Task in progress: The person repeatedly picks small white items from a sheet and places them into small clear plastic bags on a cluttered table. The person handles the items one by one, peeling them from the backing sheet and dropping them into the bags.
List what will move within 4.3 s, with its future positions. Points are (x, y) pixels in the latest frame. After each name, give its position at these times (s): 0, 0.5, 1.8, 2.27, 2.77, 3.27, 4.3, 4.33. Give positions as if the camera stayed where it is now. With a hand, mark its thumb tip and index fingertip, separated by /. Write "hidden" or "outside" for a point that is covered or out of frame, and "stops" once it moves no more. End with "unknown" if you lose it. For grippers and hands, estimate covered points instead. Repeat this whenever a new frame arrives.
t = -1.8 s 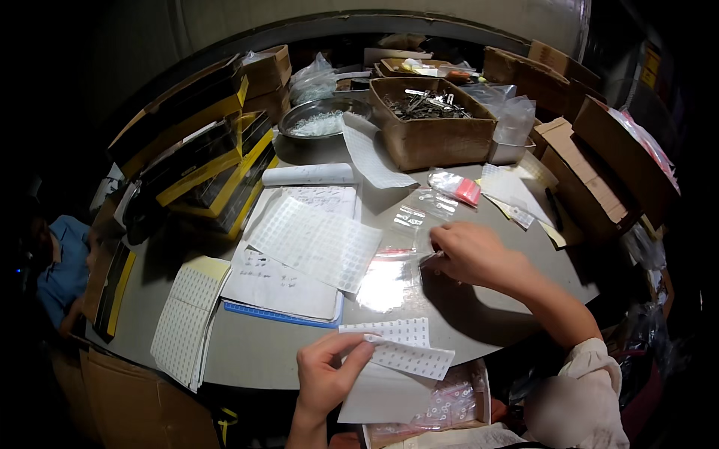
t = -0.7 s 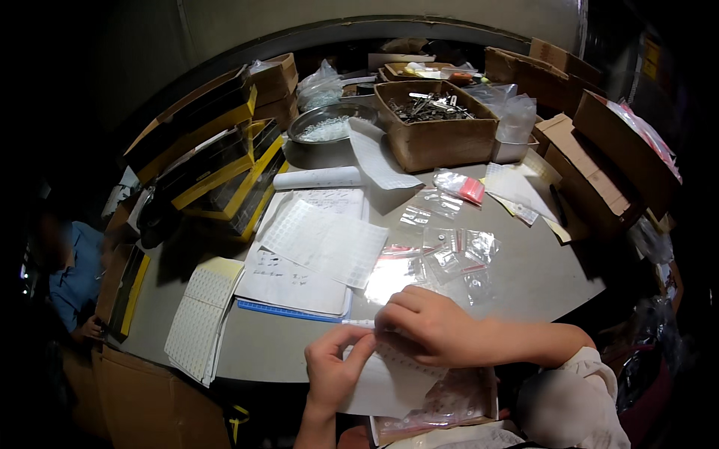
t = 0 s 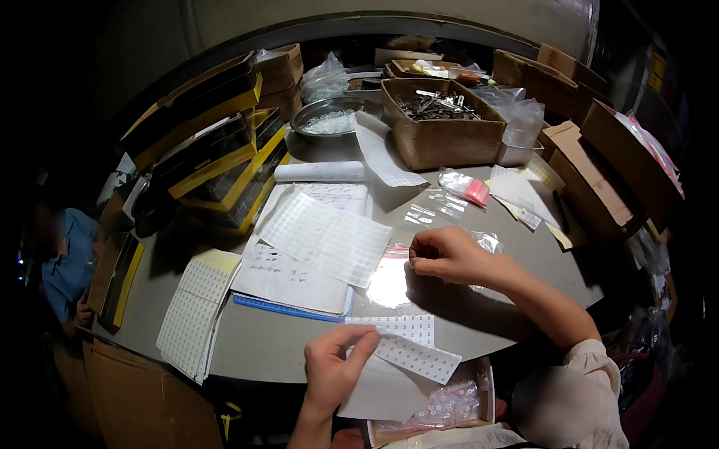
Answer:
folded white sticker sheet: (399, 355) (402, 359) (440, 352) (434, 350) stops
small clear zip bag: (425, 267) (431, 285) (485, 340) stops
small clear zip bag: hidden hidden (455, 262) (456, 268) (467, 283) stops
small clear zip bag: (486, 242) (486, 242) (486, 242) (486, 242) (486, 242) (489, 245) (483, 249) (482, 258)
left hand: (373, 338)/(373, 332) (379, 350)/(377, 342) (420, 338)/(419, 332) (413, 339)/(412, 333) stops
right hand: (414, 265)/(417, 259) (425, 284)/(432, 274) (470, 274)/(474, 263) (473, 263)/(483, 249) (467, 329)/(463, 315) (496, 245)/(494, 240) (488, 254)/(488, 246) (488, 259)/(488, 251)

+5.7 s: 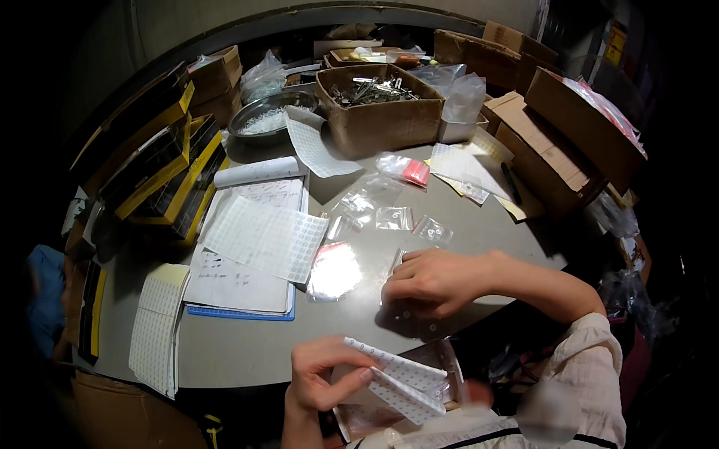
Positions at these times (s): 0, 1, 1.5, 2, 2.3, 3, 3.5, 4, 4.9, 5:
folded white sticker sheet: (399, 379) (389, 377) (372, 373) (303, 378) (303, 371) (375, 344) (375, 352) (369, 340) stops
small clear zip bag: (425, 326) (425, 326) (425, 326) (409, 384) hidden hidden hidden hidden hidden hidden
small clear zip bag: (395, 275) (393, 299) (393, 299) (413, 369) hidden hidden hidden hidden hidden hidden
small clear zip bag: hidden (403, 262) (409, 258) (403, 357) hidden hidden hidden hidden hidden hidden
small clear zip bag: (433, 231) (433, 231) (433, 231) (433, 231) (414, 247) hidden hidden hidden hidden hidden
small clear zip bag: hidden hidden hidden hidden hidden hidden hidden (470, 192) (426, 260) (427, 259)
left hand: (364, 374)/(372, 365) (356, 368)/(362, 359) (320, 365)/(330, 356) (240, 363)/(253, 362) (241, 359)/(252, 354) (345, 341)/(347, 332) (352, 323)/(349, 316) (341, 329)/(337, 320) (341, 332)/(340, 326) (341, 331)/(339, 326)
right hand: (416, 313)/(397, 302) (397, 275)/(390, 250) (433, 287)/(417, 275) (426, 364)/(400, 342) (429, 305)/(425, 252) (405, 324)/(395, 306) (389, 320)/(386, 304) (478, 200)/(470, 175) (435, 250)/(429, 227) (438, 246)/(431, 219)

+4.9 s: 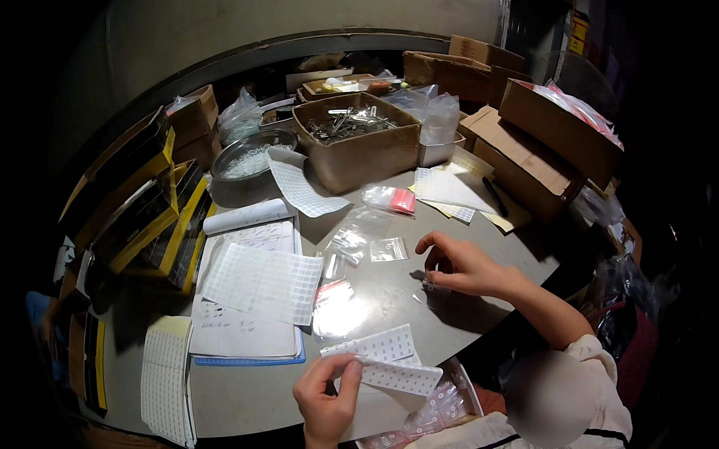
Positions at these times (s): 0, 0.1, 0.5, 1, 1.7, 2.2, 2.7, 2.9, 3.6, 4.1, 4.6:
folded white sticker sheet: (384, 373) (384, 373) (386, 372) (383, 371) (382, 367) (379, 366) (371, 384) (376, 391) (393, 388) (388, 367) (387, 368)
small clear zip bag: (388, 249) (388, 249) (388, 249) (388, 249) (384, 249) (385, 252) (403, 322) hidden hidden hidden hidden
small clear zip bag: (426, 285) (426, 284) (424, 266) (421, 267) hidden hidden hidden hidden hidden hidden hidden
small clear zip bag: hidden hidden hidden hidden hidden hidden hidden hidden hidden (356, 283) (373, 287)
left hand: (354, 365)/(352, 360) (353, 365)/(351, 361) (354, 365)/(350, 360) (349, 365)/(346, 359) (349, 364)/(347, 358) (345, 365)/(342, 359) (315, 379)/(318, 371) (325, 389)/(328, 381) (365, 381)/(365, 376) (360, 364)/(356, 358) (356, 367)/(353, 363)
right hand: (433, 274)/(424, 252) (436, 270)/(425, 245) (436, 269)/(425, 247) (434, 265)/(428, 244) (392, 249)/(398, 248) (399, 250)/(407, 240) (440, 347)/(413, 336) (455, 392)/(426, 395) (376, 365)/(376, 347) (373, 302)/(352, 270) (392, 277)/(363, 244)

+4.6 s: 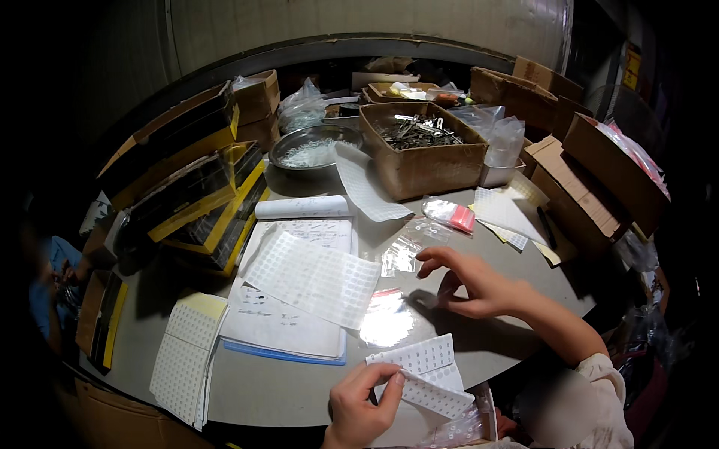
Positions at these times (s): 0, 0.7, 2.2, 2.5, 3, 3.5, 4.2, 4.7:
folded white sticker sheet: (425, 382) (417, 377) (414, 379) (413, 377) (419, 379) (425, 384) (424, 404) (427, 385)
small clear zip bag: (431, 301) (454, 301) stops
small clear zip bag: hidden hidden hidden (435, 227) (449, 251) (445, 276) (471, 306) (471, 306)
left hand: (395, 376)/(392, 371) (389, 371)/(386, 367) (385, 372)/(380, 368) (379, 374)/(376, 370) (388, 375)/(385, 370) (398, 378)/(396, 371) stops
right hand: (444, 293)/(422, 255) (458, 270)/(443, 234) (467, 272)/(463, 237) (436, 243)/(439, 209) (458, 250)/(456, 248) (436, 272)/(445, 262) (398, 377)/(389, 359) (430, 229)/(430, 222)

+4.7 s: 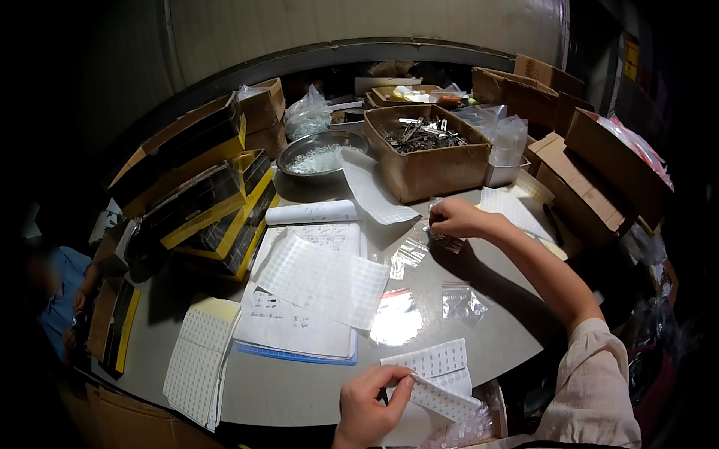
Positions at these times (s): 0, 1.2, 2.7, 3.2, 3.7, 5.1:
folded white sticker sheet: (434, 384) (429, 379) (335, 412) (419, 393) (420, 403) (427, 397)
small clear zip bag: (455, 301) (455, 301) (488, 374) hidden hidden hidden
small clear zip bag: (474, 305) (474, 305) (484, 384) hidden hidden hidden
left hand: (407, 380)/(405, 374) (392, 380)/(392, 373) (278, 387)/(293, 378) (374, 399)/(373, 391) (394, 396)/(387, 395) (408, 395)/(399, 393)
right hand: (433, 231)/(433, 225) (449, 258)/(440, 241) (482, 397)/(470, 372) (470, 403)/(460, 386) (446, 399)/(438, 368) (452, 388)/(456, 381)

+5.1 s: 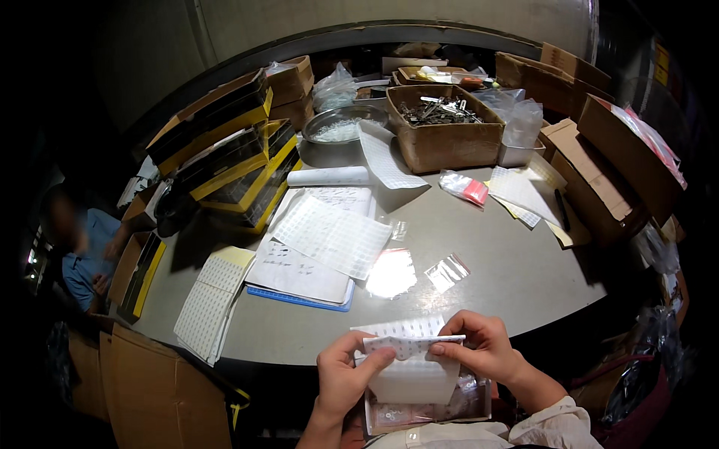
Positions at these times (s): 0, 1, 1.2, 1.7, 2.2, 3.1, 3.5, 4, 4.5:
folded white sticker sheet: (410, 354) (415, 366) (413, 362) (405, 363) (414, 369) (422, 382) (412, 371) (414, 367) (406, 353)
left hand: (392, 348)/(385, 345) (389, 350)/(379, 358) (395, 355)/(389, 346) (385, 361)/(376, 357) (395, 377)/(389, 367) (396, 376)/(392, 366) (387, 373)/(384, 363) (400, 365)/(399, 356) (388, 347)/(385, 341)
right hand: (436, 349)/(441, 343) (443, 357)/(444, 349) (438, 359)/(439, 353) (445, 348)/(444, 342) (434, 361)/(428, 341) (428, 369)/(426, 365) (427, 360)/(426, 353) (434, 349)/(432, 349) (431, 329)/(426, 318)

